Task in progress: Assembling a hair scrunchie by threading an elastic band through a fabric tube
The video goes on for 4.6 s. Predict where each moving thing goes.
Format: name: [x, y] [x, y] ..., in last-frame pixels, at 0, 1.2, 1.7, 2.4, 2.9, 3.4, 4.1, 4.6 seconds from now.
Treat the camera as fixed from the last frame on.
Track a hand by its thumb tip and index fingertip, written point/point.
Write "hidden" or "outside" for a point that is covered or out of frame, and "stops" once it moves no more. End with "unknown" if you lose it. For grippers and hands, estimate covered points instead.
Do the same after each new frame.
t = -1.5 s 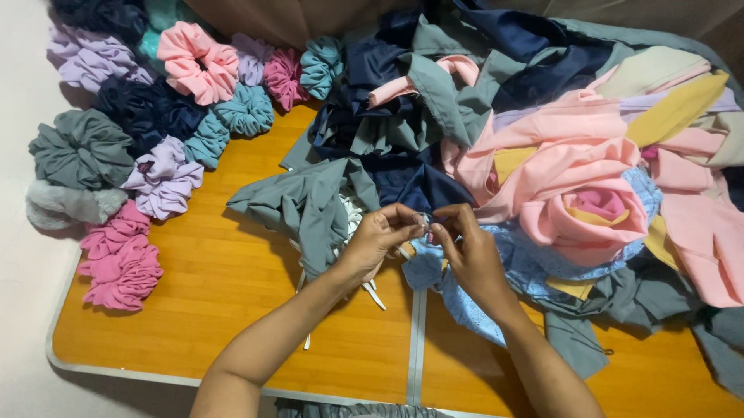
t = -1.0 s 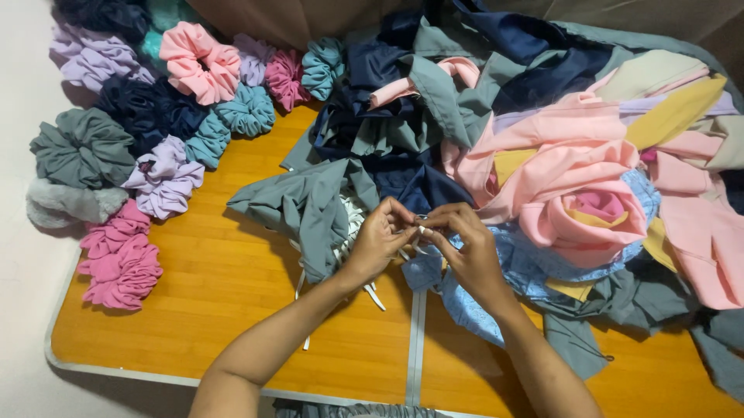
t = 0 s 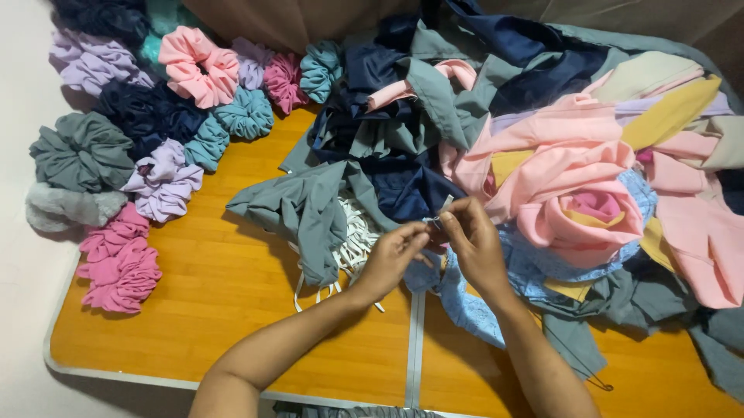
white elastic band: [439, 212] [421, 223] [419, 227] [424, 224] [418, 226] [420, 234] [427, 232] [429, 229]
thin metal wire threader: [541, 325] [531, 296] [524, 308] [526, 301] [528, 301] [521, 305] [462, 274] [454, 266]
left hand: [427, 236]/[435, 227] [418, 225]/[418, 219] [416, 230]/[416, 225] [426, 236]/[418, 220] [420, 237]/[412, 225] [420, 240]/[406, 235] [423, 240]/[419, 236] [421, 237]/[425, 235]
right hand: [444, 213]/[442, 211] [429, 225]/[425, 227] [429, 229]/[424, 229] [433, 225]/[430, 221] [426, 228]/[423, 224] [420, 233]/[416, 227] [432, 231]/[427, 229] [429, 230]/[426, 228]

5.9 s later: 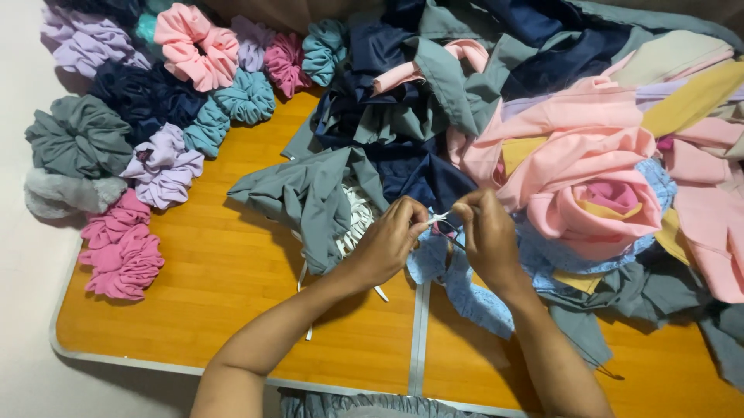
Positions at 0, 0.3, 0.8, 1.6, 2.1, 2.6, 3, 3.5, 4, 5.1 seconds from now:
white elastic band: [436, 219] [442, 217] [435, 218] [440, 223] [437, 231] [435, 227] [437, 230] [449, 236] [456, 235] [496, 225]
thin metal wire threader: [529, 302] [528, 295] [531, 291] [513, 298] [514, 293] [524, 286] [529, 290] [515, 276] [507, 270] [536, 256]
left hand: [427, 222]/[422, 222] [427, 227]/[423, 228] [438, 224]/[431, 214] [430, 229]/[429, 225] [427, 221]/[428, 214] [429, 223]/[426, 214] [431, 226]/[429, 218] [415, 213]/[413, 205] [395, 198]/[388, 196] [388, 209]/[399, 187]
right hand: [457, 205]/[462, 205] [473, 196]/[474, 200] [439, 214]/[438, 217] [452, 208]/[453, 207] [464, 226]/[451, 210] [438, 229]/[443, 228] [442, 244]/[444, 240] [482, 264]/[477, 253] [525, 280]/[519, 277] [560, 273]/[559, 275]

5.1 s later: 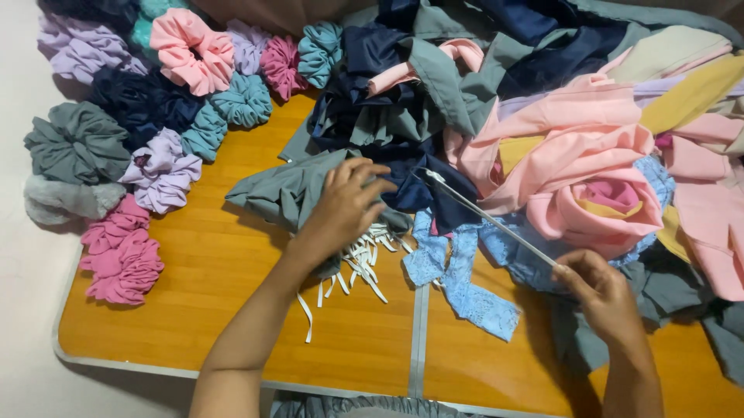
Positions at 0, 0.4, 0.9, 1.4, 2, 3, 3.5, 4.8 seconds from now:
grey-green fabric tube: [293, 192] [300, 189] [298, 193] [302, 190] [304, 192] [315, 205] [325, 199] [340, 219]
white elastic band: [494, 222] [503, 265] [483, 259] [500, 262] [488, 263] [493, 270] hidden hidden
thin metal wire threader: [535, 252] [544, 291] [530, 286] [538, 287] [537, 291] [528, 286] [641, 331] hidden
left hand: [385, 208]/[396, 185] [392, 211]/[391, 205] [406, 231]/[407, 219] [391, 219]/[405, 205] [399, 225]/[397, 221] [450, 259]/[455, 252] [416, 240]/[412, 201] [463, 263]/[458, 257]
right hand: [559, 269]/[558, 271] [576, 306]/[572, 309] [553, 294]/[551, 298] [574, 302]/[568, 303] [566, 302]/[562, 304] [538, 288]/[537, 296] [535, 287]/[532, 288] [515, 275]/[505, 263]

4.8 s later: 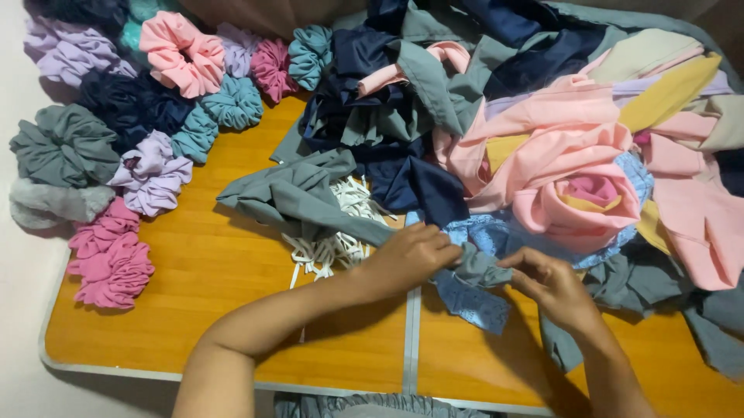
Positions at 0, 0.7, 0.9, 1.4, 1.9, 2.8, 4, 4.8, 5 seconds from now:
grey-green fabric tube: [337, 217] [340, 216] [353, 221] [340, 225] [408, 238] [341, 227] [431, 251] [439, 255] [377, 218]
left hand: [457, 262]/[452, 256] [452, 260]/[447, 259] [485, 262]/[499, 244] [436, 253]/[430, 249] [401, 233]/[394, 220] [432, 262]/[437, 239] [412, 249]/[407, 236] [407, 242]/[424, 236] [479, 258]/[484, 246]
right hand: [508, 273]/[498, 261] [510, 278]/[501, 268] [510, 275]/[501, 264] [516, 277]/[508, 268] [533, 282]/[525, 271] [493, 274]/[487, 266] [534, 292]/[518, 270] [517, 278]/[506, 257] [503, 269]/[493, 238]

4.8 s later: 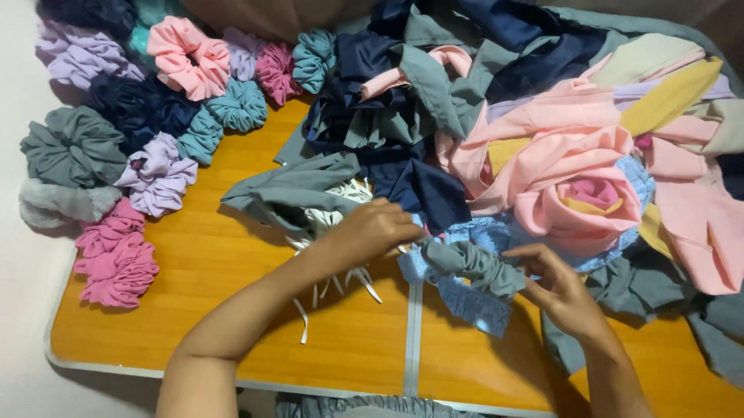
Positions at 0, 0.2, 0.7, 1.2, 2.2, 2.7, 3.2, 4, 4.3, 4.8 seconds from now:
grey-green fabric tube: [439, 255] [377, 218] [428, 247] [413, 226] [447, 260] [447, 252] [469, 262] [480, 254] [465, 247] [481, 251]
left hand: [407, 242]/[424, 236] [478, 258]/[483, 246] [400, 229]/[404, 229] [391, 217]/[397, 178] [410, 239]/[421, 236] [396, 239]/[398, 189] [443, 254]/[483, 226] [459, 262]/[469, 213] [371, 210]/[372, 197] [446, 258]/[467, 216]
right hand: [516, 278]/[506, 258] [502, 269]/[492, 239] [516, 275]/[507, 246] [528, 278]/[521, 258] [515, 277]/[505, 259] [556, 288]/[544, 268] [515, 273]/[506, 255] [521, 270]/[516, 258] [542, 273]/[535, 259] [528, 271]/[522, 256]

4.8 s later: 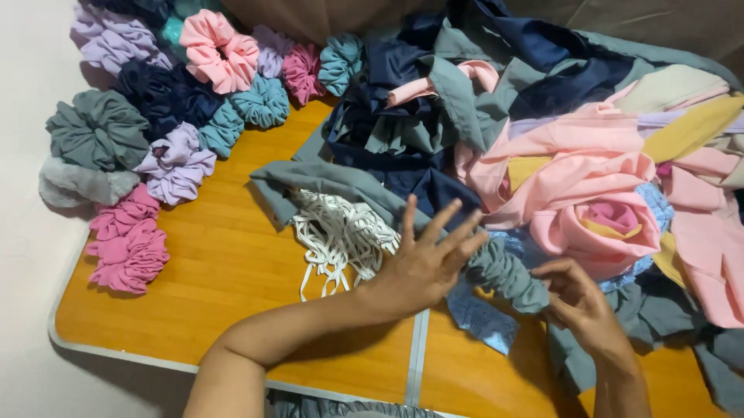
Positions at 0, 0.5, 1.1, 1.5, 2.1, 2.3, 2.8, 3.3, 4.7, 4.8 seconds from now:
grey-green fabric tube: [494, 266] [474, 268] [477, 262] [483, 269] [474, 262] [479, 263] [481, 266] [487, 276] stops
left hand: [461, 270]/[488, 230] [444, 253]/[452, 246] [406, 218]/[423, 184] [448, 260]/[474, 246] [436, 258]/[441, 184] [399, 226]/[405, 213] [429, 257]/[475, 228] [433, 246]/[452, 245] [441, 244]/[449, 248] [441, 242]/[450, 245]
right hand: [541, 290]/[535, 275] [530, 289]/[524, 275] [544, 298]/[539, 282] [528, 290]/[523, 275] [536, 296]/[531, 281] [546, 298]/[541, 283] [539, 297]/[534, 283] [528, 297]/[525, 282] [525, 290]/[519, 274] [519, 287]/[508, 259]

